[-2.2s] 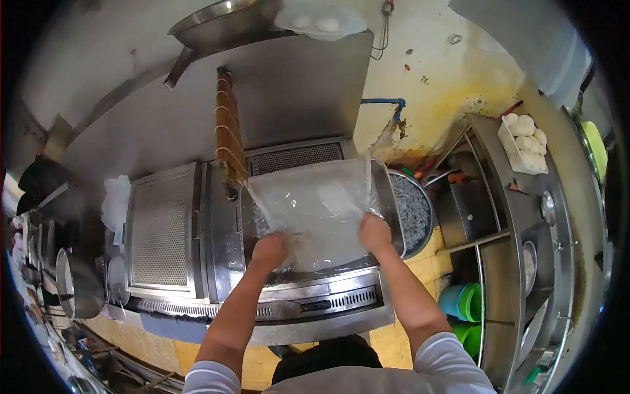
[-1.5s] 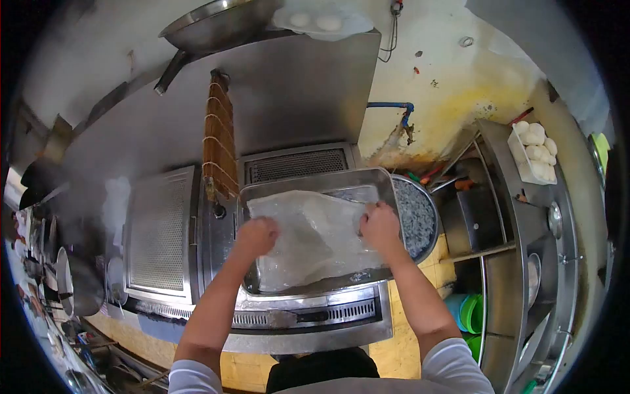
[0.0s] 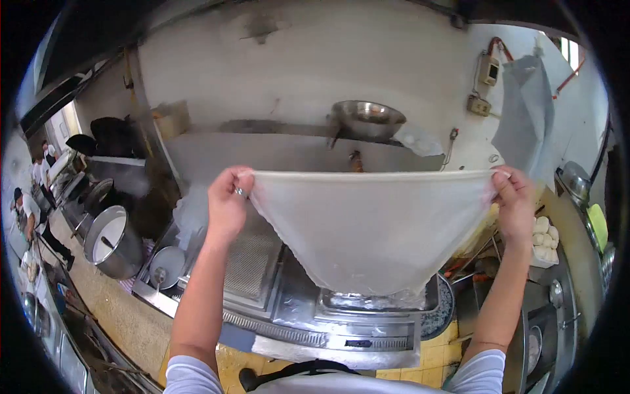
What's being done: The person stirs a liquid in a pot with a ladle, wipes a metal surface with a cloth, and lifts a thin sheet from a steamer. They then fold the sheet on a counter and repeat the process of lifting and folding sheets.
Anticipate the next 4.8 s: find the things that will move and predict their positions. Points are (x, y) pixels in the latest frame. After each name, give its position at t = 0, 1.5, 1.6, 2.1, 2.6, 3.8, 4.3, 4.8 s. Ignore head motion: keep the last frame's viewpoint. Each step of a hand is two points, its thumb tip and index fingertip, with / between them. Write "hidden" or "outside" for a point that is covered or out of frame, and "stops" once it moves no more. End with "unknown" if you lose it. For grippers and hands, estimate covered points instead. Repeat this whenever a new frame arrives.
white steaming cloth: (369, 231) (227, 301) (229, 300) (238, 274) (244, 267) (238, 263) (235, 256) (240, 263)
left hand: (248, 174)/(252, 173) (177, 260)/(178, 258) (182, 258)/(182, 257) (201, 222)/(200, 221) (209, 208)/(209, 207) (207, 214)/(212, 207) (199, 220)/(203, 211) (182, 274)/(186, 266)
right hand: (497, 173)/(490, 172) (268, 294)/(267, 295) (273, 288)/(273, 290) (283, 243)/(286, 247) (292, 227)/(298, 229) (208, 215)/(209, 215) (186, 262)/(191, 260) (245, 295)/(249, 296)

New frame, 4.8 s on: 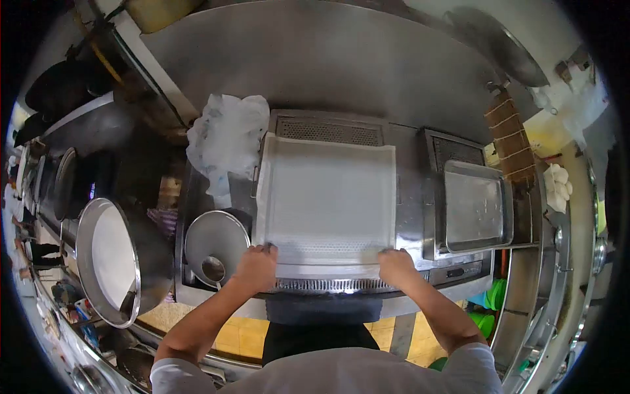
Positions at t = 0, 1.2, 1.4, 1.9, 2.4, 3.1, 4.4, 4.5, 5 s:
long ladle with wooden handle: (129, 298) (129, 298) (129, 298) (129, 298) (129, 298) (129, 298) (114, 311) (113, 320) (126, 271)
left hand: (270, 271)/(271, 254) (283, 276)/(283, 266) (257, 260)/(257, 250) (276, 258)/(280, 245) (300, 272)/(299, 259) (251, 331)/(250, 320) (120, 338)/(116, 330) (119, 335)/(117, 328) (122, 333)/(117, 328)
right hand: (382, 269)/(382, 265) (388, 257)/(407, 229) (355, 242)/(364, 227) (314, 256)/(316, 256) (456, 236)/(458, 230) (255, 340)/(246, 319) (111, 334)/(116, 330) (110, 343)/(113, 337) (140, 300)/(132, 285)

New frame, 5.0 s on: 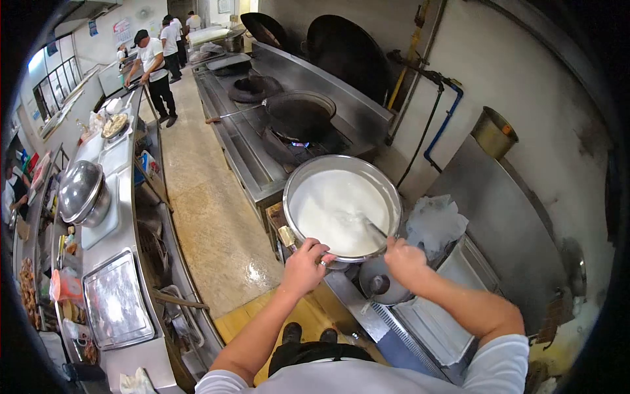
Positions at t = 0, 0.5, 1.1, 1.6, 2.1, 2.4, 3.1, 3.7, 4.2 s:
long ladle with wooden handle: (375, 231) (369, 248) (381, 245) (374, 234) (369, 252) (367, 248) (380, 242) (420, 259) (365, 173)
left hand: (332, 257)/(326, 250) (331, 255)/(325, 250) (330, 256)/(324, 253) (332, 256)/(326, 251) (335, 257)/(329, 252) (334, 256)/(328, 251) (359, 266)/(354, 250) (434, 262)/(438, 261) (362, 153)/(364, 149)
right hand: (395, 259)/(396, 246) (390, 255)/(398, 261) (402, 253)/(409, 257) (388, 261)/(390, 256) (382, 258)/(396, 265) (382, 263)/(389, 275) (400, 292)/(398, 283) (389, 294)/(385, 296) (371, 296)/(374, 300)

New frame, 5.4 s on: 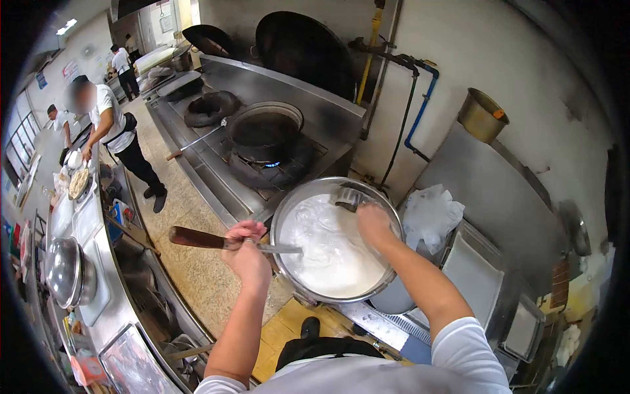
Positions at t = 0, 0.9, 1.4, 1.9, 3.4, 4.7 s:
long ladle with wooden handle: (268, 248) (283, 255) stops
small metal measuring cup with handle: (348, 200) (352, 223) (463, 258) (499, 292) (496, 296) (527, 293)
left hand: (254, 234)/(247, 232) (291, 280)/(273, 274) (404, 303)/(400, 299) (462, 317)/(462, 312) (435, 319)/(436, 313) (486, 283)/(480, 264)
right hand: (364, 216)/(364, 214) (365, 235)/(363, 243) (460, 275)/(455, 277) (488, 306)/(486, 308) (484, 311)/(484, 308) (500, 324)/(505, 309)

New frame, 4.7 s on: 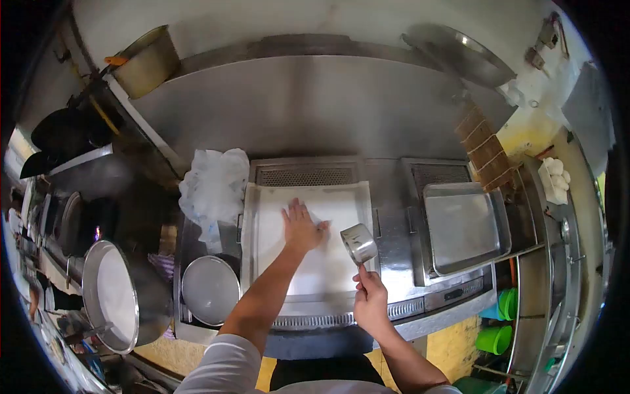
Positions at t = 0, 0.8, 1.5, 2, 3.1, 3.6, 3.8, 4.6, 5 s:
small metal measuring cup with handle: (358, 243) (378, 251) (299, 267) (211, 292) stops
stainless steel steamer lid: hidden hidden hidden hidden outside outside outside outside (293, 374)
small off-white rag: hidden hidden hidden hidden outside outside outside outside (273, 389)
left hand: (327, 223)/(302, 203) (353, 274)/(333, 246) (215, 294)/(209, 286) (206, 332)/(203, 331) outside unknown
right hand: (362, 291)/(358, 265) (380, 294)/(377, 272) (314, 307)/(308, 287) (222, 311)/(220, 301) outside unknown

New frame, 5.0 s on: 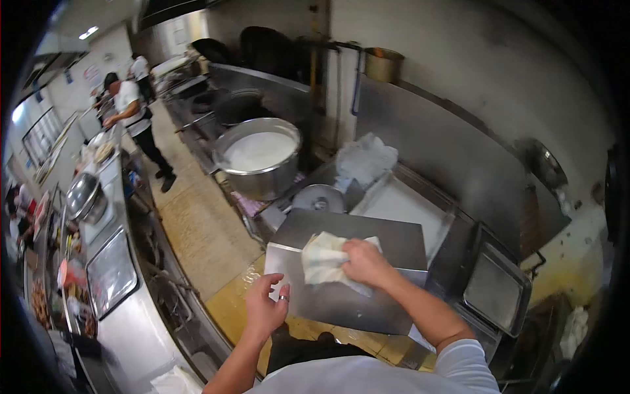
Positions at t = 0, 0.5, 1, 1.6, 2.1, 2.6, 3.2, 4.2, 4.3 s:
stainless steel steamer lid: (346, 271) (413, 228) (405, 212) (403, 216) (403, 217) (407, 219) (407, 219) hidden hidden
small off-white rag: (333, 261) (426, 212) (418, 195) (414, 199) (414, 199) (414, 202) (414, 202) hidden hidden
left hand: (286, 287)/(281, 277) (353, 233)/(352, 227) (346, 204)/(347, 200) (346, 201)/(346, 197) (348, 204)/(349, 201) (343, 212)/(344, 209) (307, 310)/(303, 306) outside outside
right hand: (347, 264)/(348, 255) (432, 212)/(438, 210) (421, 191)/(427, 195) (415, 196)/(424, 200) (417, 192)/(428, 195) (408, 201)/(417, 197) (314, 314)/(312, 308) outside outside

